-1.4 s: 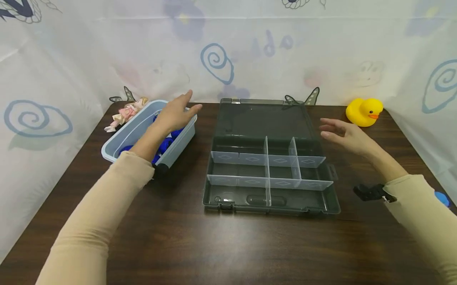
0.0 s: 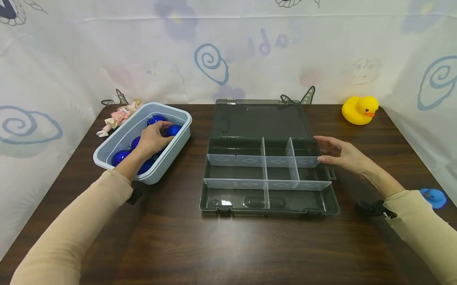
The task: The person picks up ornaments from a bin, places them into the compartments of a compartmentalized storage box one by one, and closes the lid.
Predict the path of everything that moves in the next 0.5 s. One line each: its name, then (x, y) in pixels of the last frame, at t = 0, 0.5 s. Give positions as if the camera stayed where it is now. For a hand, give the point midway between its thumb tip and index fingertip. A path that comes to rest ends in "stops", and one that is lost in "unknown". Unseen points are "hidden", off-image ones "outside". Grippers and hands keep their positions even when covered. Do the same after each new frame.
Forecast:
blue glitter ball ornament: (173, 131) (176, 110)
left hand: (169, 130) (167, 109)

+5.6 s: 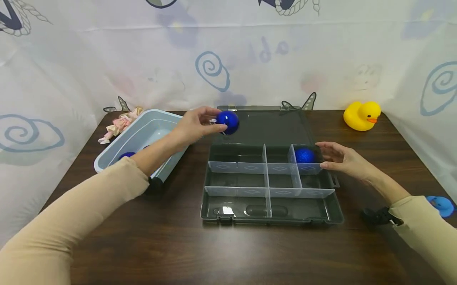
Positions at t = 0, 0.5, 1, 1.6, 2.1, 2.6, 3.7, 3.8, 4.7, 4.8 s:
shiny blue ball ornament: hidden (283, 143) (284, 153) (276, 157) stops
shiny blue ball ornament: hidden (170, 145) (170, 145) (170, 145) (170, 145) (170, 144) (182, 127) (197, 131) (241, 155) (241, 156)

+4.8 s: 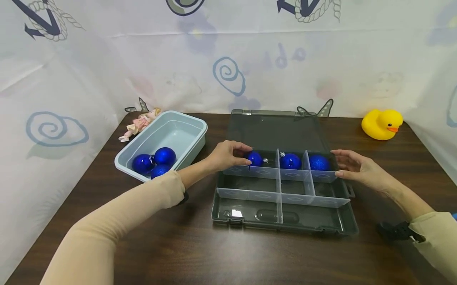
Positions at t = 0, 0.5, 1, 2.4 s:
shiny blue ball ornament: (254, 160) (264, 162) stops
satin blue ball ornament: (165, 157) (165, 157) (165, 157) (206, 133)
left hand: (245, 156) (207, 140) (161, 146) (199, 128)

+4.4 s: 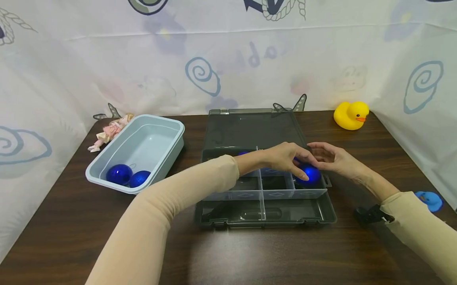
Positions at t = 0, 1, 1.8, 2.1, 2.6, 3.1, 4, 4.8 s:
blue glitter ball ornament: (140, 179) (140, 179) (140, 179) (140, 179) (140, 176) (143, 155) (260, 141) (275, 175)
left hand: (306, 173) (260, 157) (144, 158) (140, 169) (143, 174) (138, 148) (253, 133) (274, 170)

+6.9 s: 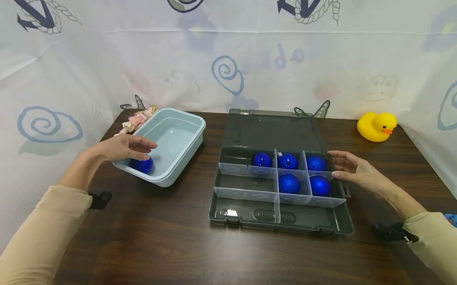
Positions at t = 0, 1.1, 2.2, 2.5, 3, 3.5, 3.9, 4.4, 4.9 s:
shiny blue ball ornament: (141, 164) (142, 165) (175, 144) (219, 156) (251, 173) (256, 182) (260, 182) (281, 144) (281, 144)
left hand: (148, 153) (150, 156) (173, 135) (216, 147) (248, 173) (251, 184) (251, 171) (221, 113) (221, 119)

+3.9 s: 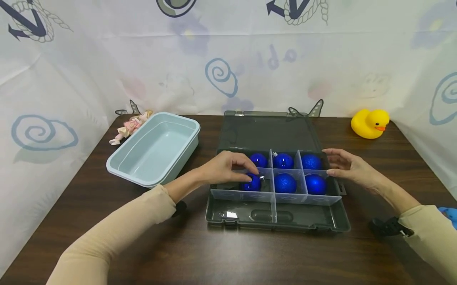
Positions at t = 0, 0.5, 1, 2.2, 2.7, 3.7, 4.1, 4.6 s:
shiny blue ball ornament: (251, 182) (270, 144) stops
grey lidded compartment storage box: (273, 182) (273, 182) (273, 183) (278, 174) (275, 154) (279, 152) (277, 147) (278, 148)
left hand: (246, 172) (215, 115) (216, 121) (219, 104) (218, 92) (211, 138) (217, 150) (219, 153)
right hand: (321, 161) (325, 140) (314, 128) (322, 109) (328, 101) (338, 143) (329, 149) (327, 150)

